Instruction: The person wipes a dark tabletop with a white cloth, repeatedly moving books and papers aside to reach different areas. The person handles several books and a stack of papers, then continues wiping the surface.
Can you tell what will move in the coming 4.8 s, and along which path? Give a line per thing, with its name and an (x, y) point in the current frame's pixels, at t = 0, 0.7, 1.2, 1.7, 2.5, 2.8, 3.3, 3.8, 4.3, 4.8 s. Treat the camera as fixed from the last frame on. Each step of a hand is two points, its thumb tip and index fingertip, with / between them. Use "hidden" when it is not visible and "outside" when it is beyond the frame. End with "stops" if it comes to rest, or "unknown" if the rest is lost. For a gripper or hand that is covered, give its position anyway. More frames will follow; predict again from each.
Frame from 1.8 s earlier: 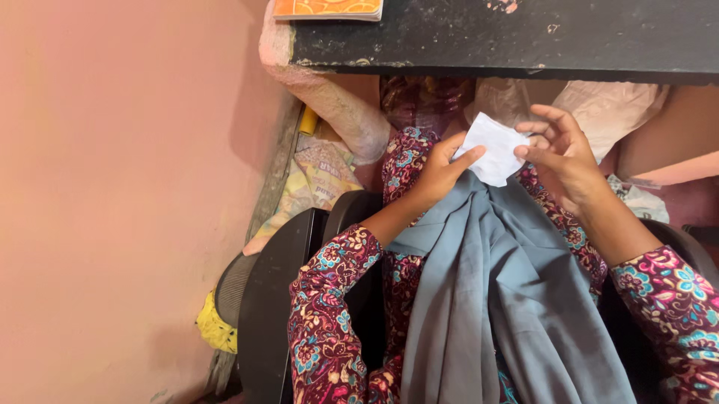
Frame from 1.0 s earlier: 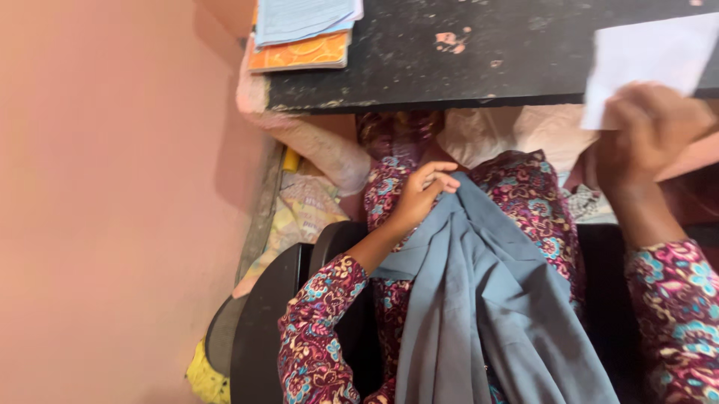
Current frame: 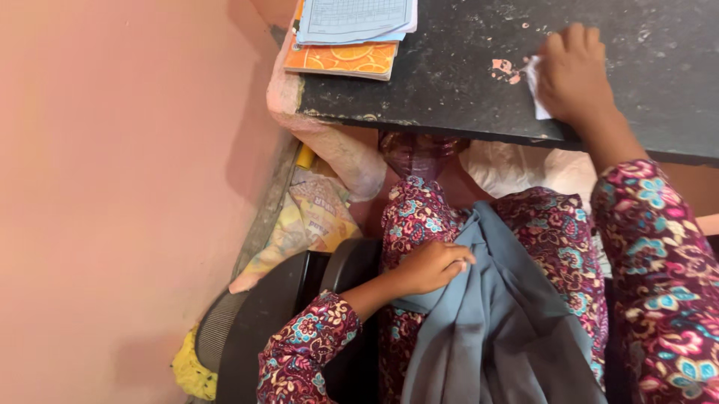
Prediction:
white cloth: (539, 88) (535, 109) outside outside (464, 99) (505, 123) outside outside outside outside
left hand: (466, 265)/(474, 260) (433, 240)/(438, 228) (434, 243)/(443, 232) (406, 240)/(414, 229) (413, 236)/(418, 227) (403, 241)/(411, 231) (403, 218)/(412, 207) (468, 98)/(477, 91) (470, 96)/(474, 83) (471, 106)/(474, 93)
right hand: (540, 68)/(546, 61) (552, 90)/(559, 81) outside outside (473, 57)/(480, 47) (513, 93)/(516, 90) outside outside outside outside

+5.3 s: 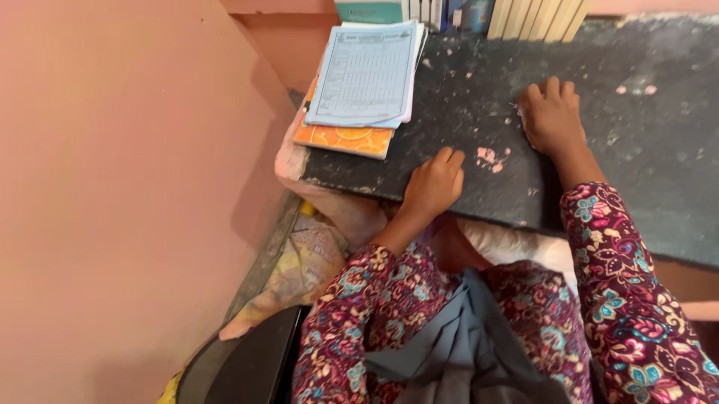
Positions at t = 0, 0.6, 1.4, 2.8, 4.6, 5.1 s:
white cloth: (521, 113) (451, 94) (487, 90) (698, 143) hidden outside
left hand: (460, 168)/(460, 161) (459, 165)/(462, 153) (452, 168)/(458, 164) (488, 192)/(492, 159) (485, 176)/(491, 147) (481, 174)/(482, 148)
right hand: (524, 106)/(528, 98) (449, 98)/(453, 87) (452, 107)/(456, 83) (654, 157)/(665, 124) outside outside

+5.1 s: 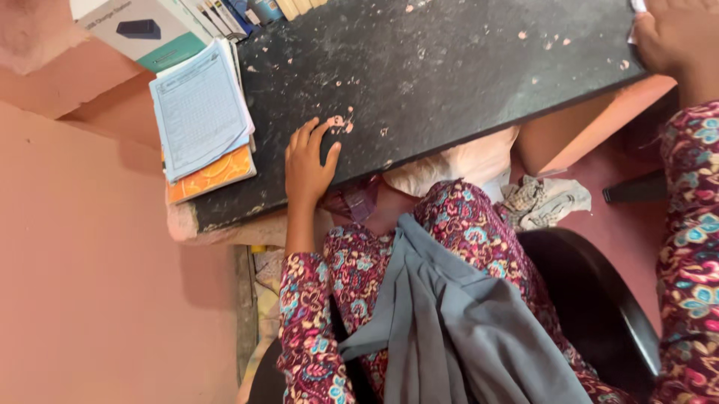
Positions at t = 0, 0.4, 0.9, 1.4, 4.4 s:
white cloth: (637, 16) (607, 72) (345, 152) (281, 123) hidden
left hand: (337, 147)/(325, 125) (340, 147)/(328, 128) (333, 141)/(318, 113) (322, 134)/(315, 114) (342, 137)/(328, 112)
right hand: (646, 21)/(651, 19) (577, 104)/(617, 64) (344, 189)/(337, 144) (289, 150)/(266, 125) (401, 18)/outside

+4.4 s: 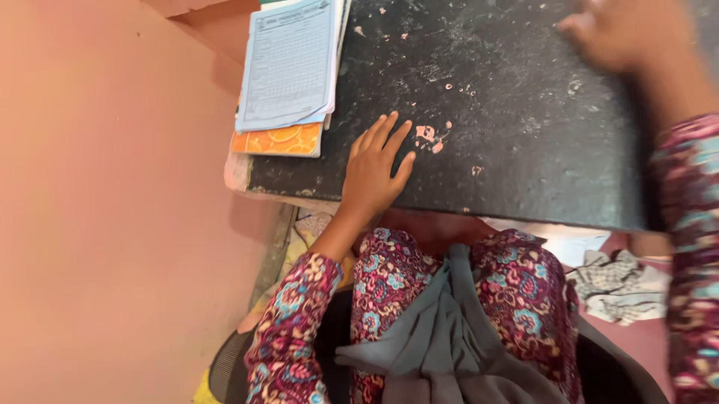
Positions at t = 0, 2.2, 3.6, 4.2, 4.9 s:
white cloth: hidden hidden (444, 46) outside outside
stack of books and blue papers: (289, 70) (289, 70) (338, 79) (521, 77) outside
left hand: (412, 156)/(408, 122) (407, 169)/(398, 137) (308, 92)/(278, 72) (506, 100)/(445, 61) outside
right hand: (541, 39)/(552, 7) (583, 4)/outside (450, 78)/(427, 56) outside outside

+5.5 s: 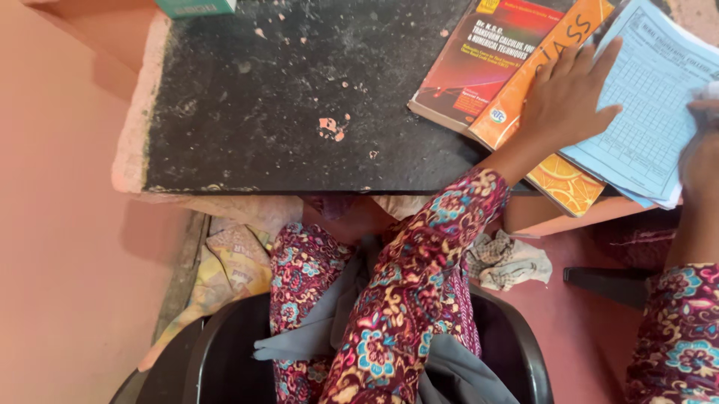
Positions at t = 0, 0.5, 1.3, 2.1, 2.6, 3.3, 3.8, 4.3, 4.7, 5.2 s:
white cloth: (710, 95) hidden hidden outside outside outside outside (359, 3) (438, 2) (399, 14)
stack of books and blue papers: (584, 99) (546, 76) stops
left hand: (619, 108)/(616, 35) (394, 166)/(385, 119) (302, 76)/(281, 46) (294, 61)/(280, 37) (292, 59)/(278, 34) (292, 57)/(279, 34) (295, 57)/(280, 31) (295, 57)/(281, 33) (294, 56)/(280, 32) (298, 60)/(285, 36)
right hand: (698, 124)/(683, 122) (660, 100)/(650, 110) (355, 28)/(364, 11) outside outside outside outside outside outside outside

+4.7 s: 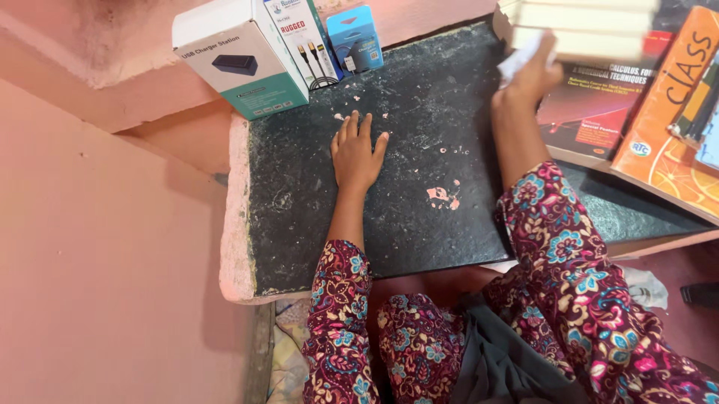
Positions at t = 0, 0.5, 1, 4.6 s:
white cloth: (521, 62) (476, 78) (383, 76) hidden
tall cream grooved block: (584, 28) (505, 48) stops
small blue box: (355, 40) (355, 40) (343, 54) outside
right hand: (551, 28)/(535, 38) (488, 46)/(485, 63) (374, 63)/(382, 27) outside

